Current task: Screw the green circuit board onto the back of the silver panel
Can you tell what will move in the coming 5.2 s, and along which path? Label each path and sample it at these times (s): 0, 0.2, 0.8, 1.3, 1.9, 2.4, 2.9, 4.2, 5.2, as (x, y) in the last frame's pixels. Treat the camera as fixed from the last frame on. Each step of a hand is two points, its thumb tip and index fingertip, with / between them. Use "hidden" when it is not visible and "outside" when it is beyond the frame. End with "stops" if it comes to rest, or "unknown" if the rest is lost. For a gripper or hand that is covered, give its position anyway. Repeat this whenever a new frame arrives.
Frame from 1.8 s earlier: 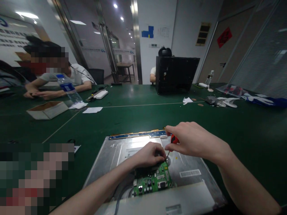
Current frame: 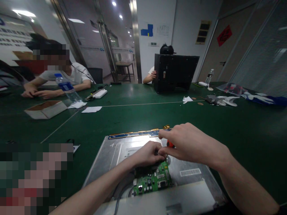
right hand: (163, 151)/(165, 143) (171, 150)/(169, 147) (169, 150)/(168, 145) (168, 151)/(167, 147) (169, 146)/(168, 142) (168, 148)/(168, 145) (171, 149)/(168, 146) (170, 151)/(169, 146) (167, 146)/(167, 143)

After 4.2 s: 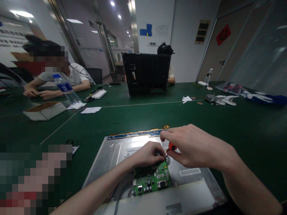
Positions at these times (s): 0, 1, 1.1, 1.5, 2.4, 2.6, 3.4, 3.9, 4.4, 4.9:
right hand: (169, 151)/(167, 147) (166, 146)/(166, 143) (167, 149)/(165, 144) (164, 145)/(167, 143) (166, 150)/(166, 143) (164, 145)/(166, 141) (168, 146)/(167, 143) (166, 142)/(168, 140) (165, 144)/(168, 140) (167, 147)/(168, 140)

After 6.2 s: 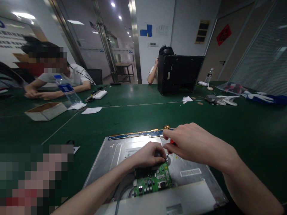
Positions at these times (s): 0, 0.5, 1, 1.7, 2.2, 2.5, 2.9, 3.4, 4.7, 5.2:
right hand: (168, 145)/(170, 143) (168, 145)/(169, 143) (171, 147)/(170, 145) (170, 144)/(170, 141) (171, 144)/(171, 142) (169, 146)/(170, 142) (172, 147)/(173, 145) (174, 147)/(171, 145) (171, 145)/(170, 142) (173, 146)/(172, 144)

